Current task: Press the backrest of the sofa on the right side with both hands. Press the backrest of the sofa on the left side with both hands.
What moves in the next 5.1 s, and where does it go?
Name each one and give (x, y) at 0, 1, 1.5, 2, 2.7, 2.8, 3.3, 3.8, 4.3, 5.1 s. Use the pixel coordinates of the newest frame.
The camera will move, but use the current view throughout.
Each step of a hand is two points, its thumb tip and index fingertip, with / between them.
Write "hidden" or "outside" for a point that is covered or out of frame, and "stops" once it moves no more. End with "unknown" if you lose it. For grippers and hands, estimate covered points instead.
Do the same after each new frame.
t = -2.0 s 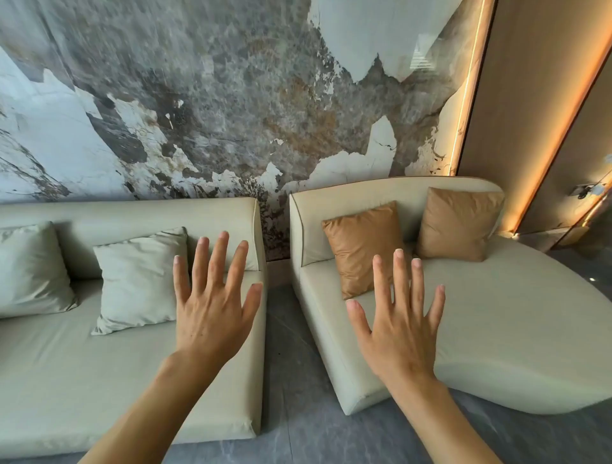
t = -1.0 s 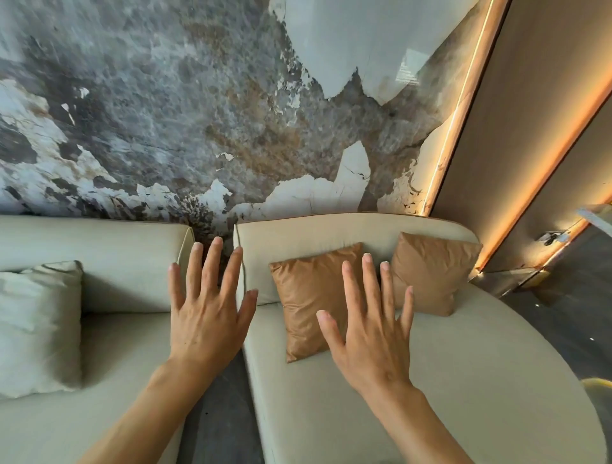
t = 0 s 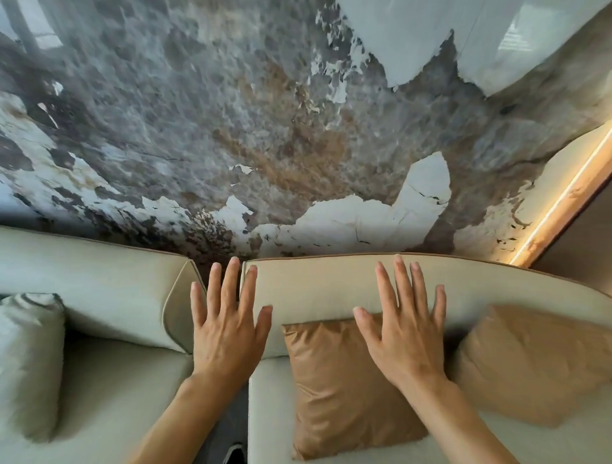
cream sofa with rounded chaise seat: (440, 402) (397, 336) (395, 329) (388, 314) (389, 305) (388, 306) (395, 305) (412, 358) stops
left hand: (266, 308)/(248, 270) (286, 291)/(275, 271) (287, 283)/(278, 263) (292, 261)/(283, 243) (298, 241)/(291, 225) (298, 240)/(292, 223) (299, 239)/(292, 224) (291, 237)/(286, 220) (250, 243)/(243, 208) outside
right hand: (359, 304)/(381, 263) (326, 290)/(338, 271) (327, 282)/(339, 264) (330, 264)/(342, 247) (333, 246)/(346, 231) (334, 244)/(346, 230) (334, 244)/(346, 231) (329, 244)/(345, 229) (330, 245)/(361, 212) outside/(207, 406)

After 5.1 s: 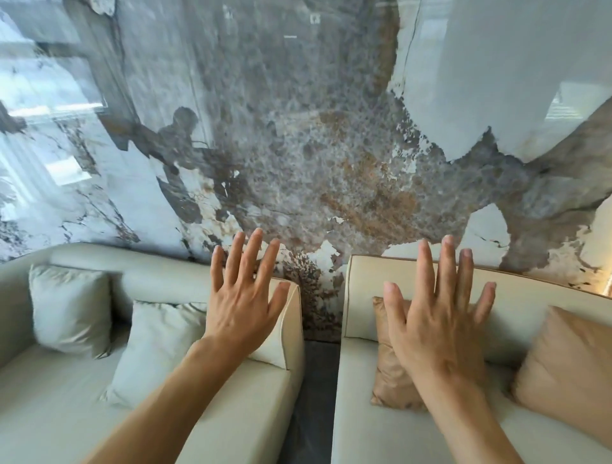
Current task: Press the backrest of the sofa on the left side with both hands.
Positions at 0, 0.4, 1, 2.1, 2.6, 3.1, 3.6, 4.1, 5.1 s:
cream sofa with curved armrest: (134, 378) (134, 378) (134, 378) (134, 378) (202, 294) (214, 284) (212, 278) (219, 274) (171, 348)
left hand: (279, 282)/(268, 243) (192, 278)/(187, 243) (139, 255)/(142, 230) (223, 289)/(225, 275) (232, 289)/(233, 275) (239, 280)/(238, 266) (244, 272)/(242, 259) (248, 266)/(245, 254) (242, 265)/(241, 256)
right hand: (389, 281)/(424, 243) (285, 273)/(317, 239) (190, 248)/(216, 222) (250, 294)/(264, 280) (258, 299)/(270, 285) (265, 287)/(276, 274) (269, 278)/(279, 265) (273, 270)/(283, 259) (269, 268)/(279, 257)

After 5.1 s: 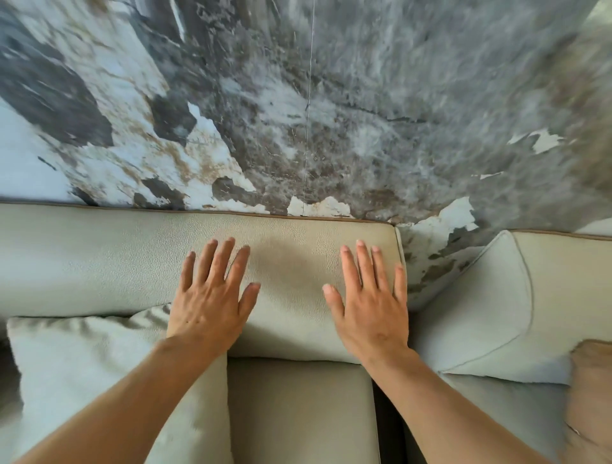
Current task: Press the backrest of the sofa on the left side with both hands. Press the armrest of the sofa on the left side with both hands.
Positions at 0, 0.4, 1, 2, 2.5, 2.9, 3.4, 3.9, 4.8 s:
left hand: (255, 282)/(242, 246) (80, 379)/(93, 279) unknown
right hand: (331, 284)/(349, 247) (317, 357)/(358, 266) unknown

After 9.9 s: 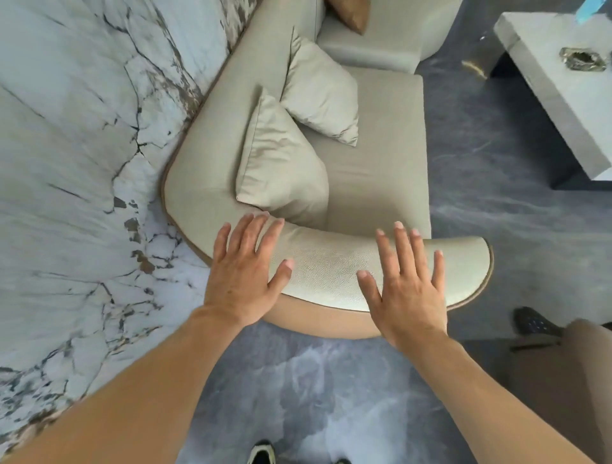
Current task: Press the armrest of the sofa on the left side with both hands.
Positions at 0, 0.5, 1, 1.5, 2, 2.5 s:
cream sofa with curved armrest: (330, 177) (330, 177) (335, 188) (337, 173) (338, 162) (336, 163)
left hand: (287, 259)/(275, 222) (293, 262)/(286, 235) (297, 249)/(290, 225) (302, 219)/(296, 197) (305, 196)/(300, 176) (304, 197)/(300, 177)
right hand: (360, 269)/(380, 231) (319, 275)/(338, 249) (326, 260)/(343, 236) (330, 228)/(346, 206) (332, 203)/(348, 184) (332, 205)/(347, 187)

